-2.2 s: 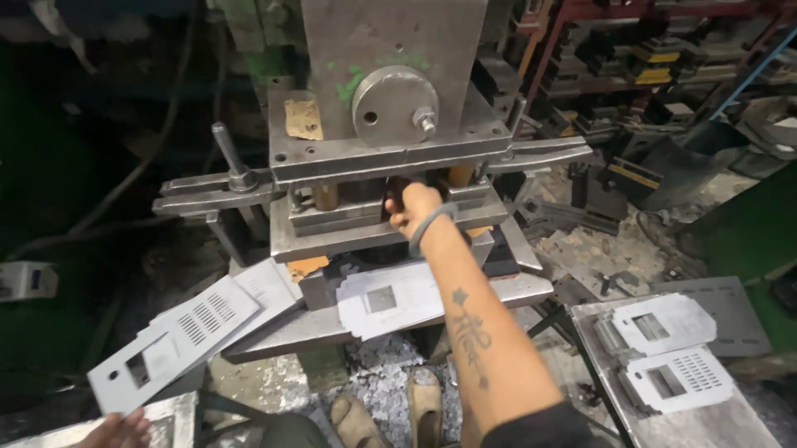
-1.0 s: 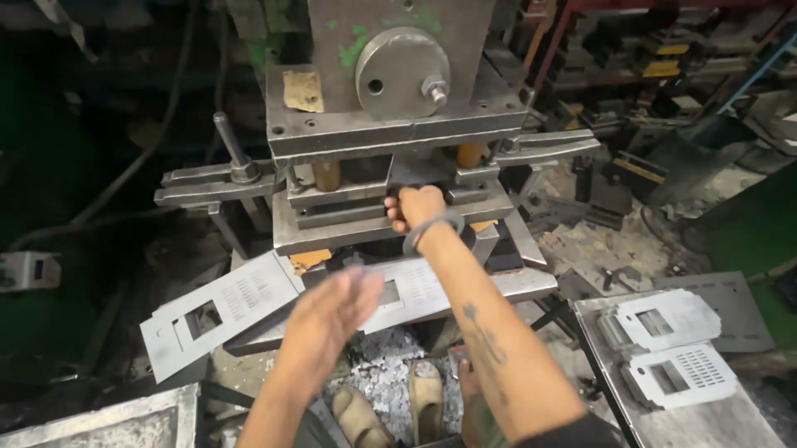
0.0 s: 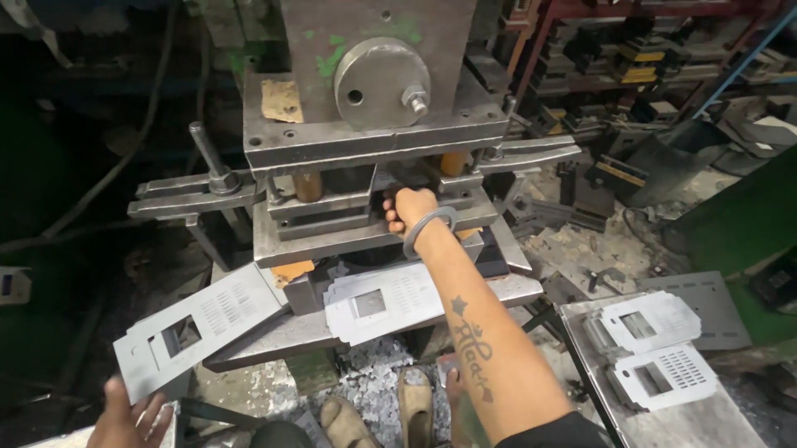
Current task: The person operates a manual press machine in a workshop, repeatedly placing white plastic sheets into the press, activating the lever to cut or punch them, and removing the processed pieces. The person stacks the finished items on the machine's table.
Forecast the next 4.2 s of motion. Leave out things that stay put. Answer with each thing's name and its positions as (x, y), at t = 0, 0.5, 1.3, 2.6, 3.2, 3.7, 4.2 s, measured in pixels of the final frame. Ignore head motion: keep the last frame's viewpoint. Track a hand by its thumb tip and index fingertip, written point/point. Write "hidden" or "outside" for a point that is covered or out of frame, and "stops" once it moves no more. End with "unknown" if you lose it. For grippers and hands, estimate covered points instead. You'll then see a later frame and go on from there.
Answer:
white slotted sheet: (396, 182) (389, 189) (388, 300) stops
white slotted sheet: (199, 329) (177, 340) (244, 311) (368, 200) (397, 178) stops
left hand: (117, 383)/(135, 394) (111, 395)/(122, 397) (170, 361)/(190, 359) (315, 355)/(330, 351) (284, 396)/(297, 390) (197, 429)/(211, 419) (145, 429)/(188, 418)
right hand: (395, 196)/(389, 196) (397, 194)/(388, 191) (406, 325)/(397, 338) (392, 192)/(389, 200) (394, 195)/(388, 193) (402, 197)/(398, 192) (395, 199)/(390, 198)

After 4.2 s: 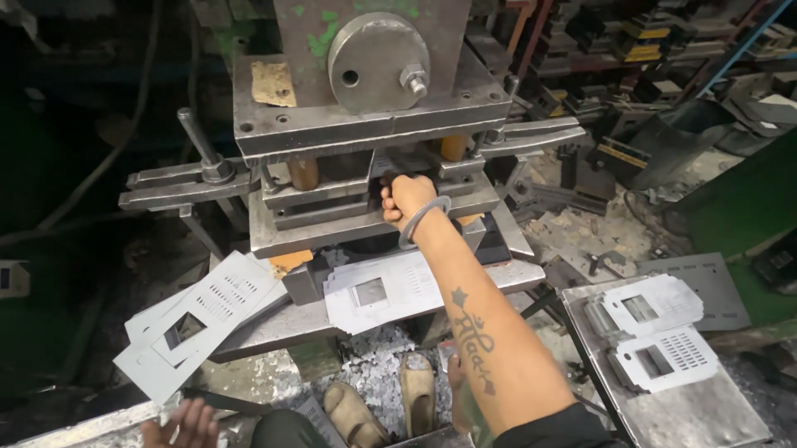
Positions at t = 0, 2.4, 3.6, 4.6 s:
white slotted sheet: (394, 168) (389, 287) (389, 287) hidden
white slotted sheet: (203, 320) (396, 166) (389, 175) (387, 289)
white slotted sheet: hidden (210, 312) (219, 343) (393, 165)
left hand: (147, 417)/(190, 405) (138, 406)/(159, 398) (155, 414)/(164, 407) (302, 281)/(317, 276)

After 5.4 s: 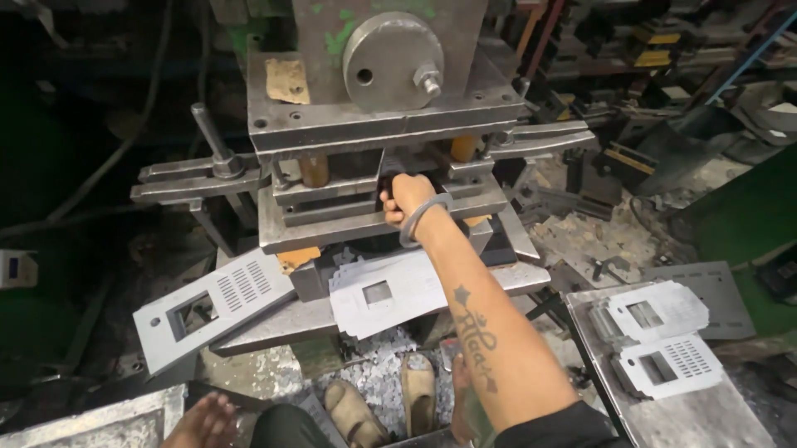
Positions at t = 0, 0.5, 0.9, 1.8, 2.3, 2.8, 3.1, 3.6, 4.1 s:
white slotted sheet: (401, 167) (398, 170) (396, 180) (387, 284) stops
white slotted sheet: (213, 309) (213, 309) (210, 309) (316, 260) (399, 160) (399, 160) (399, 163) (395, 176) (381, 208)
left hand: (203, 397)/(214, 395) (151, 348)/(146, 359) (150, 360)/(146, 372) (237, 319)/(239, 312) (292, 288)/(309, 284) (194, 409)/(207, 404) (177, 389)/(197, 379) (158, 345)/(146, 360) (164, 363)/(176, 367)
right hand: (394, 185)/(389, 185) (393, 185)/(389, 188) (394, 184)/(387, 184) (393, 328)/(386, 331) (394, 173)/(390, 180) (404, 179)/(402, 176) (400, 184)/(395, 179) (400, 187)/(396, 178) (412, 223)/(409, 232)

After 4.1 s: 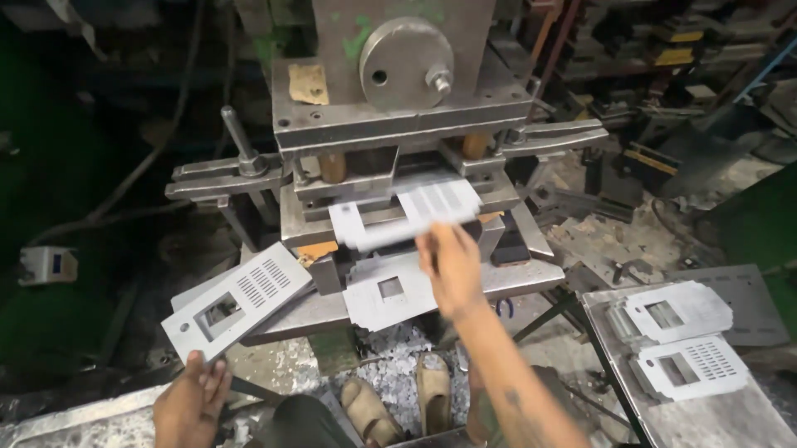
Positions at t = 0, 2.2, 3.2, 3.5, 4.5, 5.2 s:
white slotted sheet: (405, 210) (411, 290) stops
white slotted sheet: (239, 302) (248, 325) (454, 204) (403, 199) (426, 171) (424, 173)
left hand: (196, 357)/(207, 361) (196, 399)/(188, 390) (288, 371)/(303, 362) (174, 382)/(206, 375) (204, 364)/(181, 374) (163, 377)/(167, 388)

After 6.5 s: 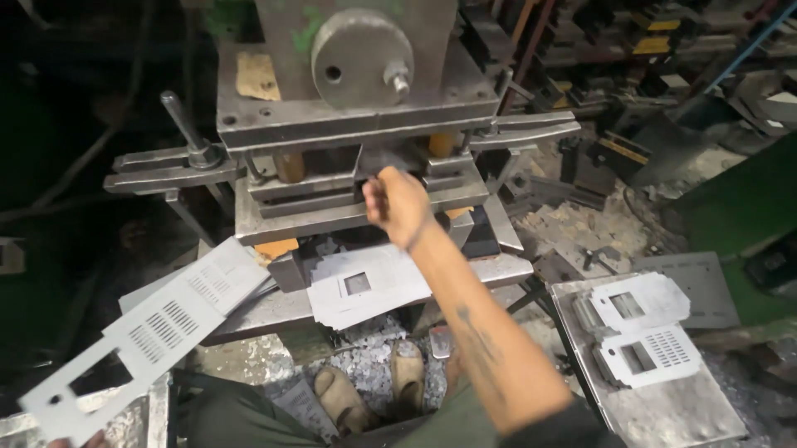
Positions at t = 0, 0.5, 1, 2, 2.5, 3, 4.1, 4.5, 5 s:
white slotted sheet: (379, 167) (372, 289) (372, 289) (372, 289) (372, 289) (372, 289) hidden hidden hidden
white slotted sheet: hidden (293, 280) (380, 163) (384, 169) (383, 182) (379, 218) (373, 288) stops
white slotted sheet: (218, 279) (218, 279) (218, 279) (218, 279) (218, 279) (134, 356) (385, 164) (388, 169) (384, 164)
right hand: (385, 181)/(378, 187) (410, 309)/(398, 329) (375, 178)/(367, 184) (380, 184)/(375, 184) (387, 191)/(379, 186) (412, 236)/(406, 249) (387, 171)/(380, 175) (389, 180)/(387, 178) (383, 175)/(380, 178)

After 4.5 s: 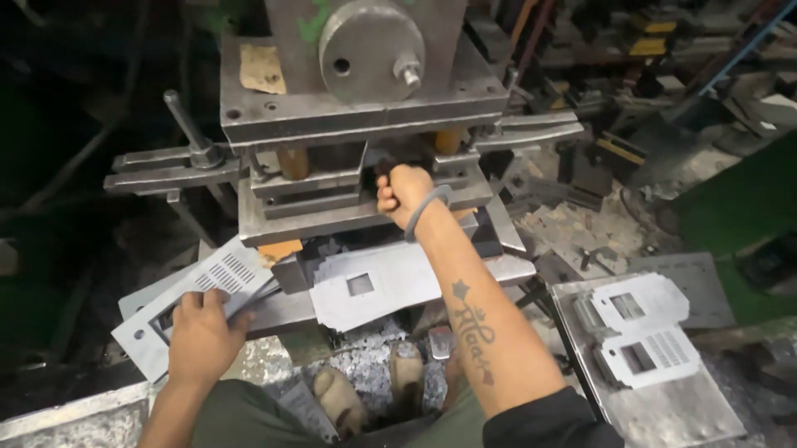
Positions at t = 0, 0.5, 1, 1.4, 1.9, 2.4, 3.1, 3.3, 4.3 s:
white slotted sheet: (386, 162) (383, 155) (382, 167) (387, 225) (373, 274) stops
white slotted sheet: (193, 307) (195, 298) (195, 291) (192, 300) (287, 326) (371, 183) (380, 155) stops
left hand: (247, 313)/(224, 293) (239, 315)/(223, 292) (215, 330)/(206, 309) (202, 335)/(186, 319) (293, 383)/(286, 344) (260, 315)/(231, 278) (262, 350)/(226, 299) (258, 351)/(224, 298) (245, 343)/(226, 298)
right hand: (387, 173)/(385, 171) (380, 168)/(378, 171) (386, 167)/(381, 167) (426, 249)/(417, 263) (361, 327)/(344, 331) (407, 188)/(400, 189) (383, 173)/(380, 169) (380, 167)/(380, 169) (378, 167)/(377, 170)

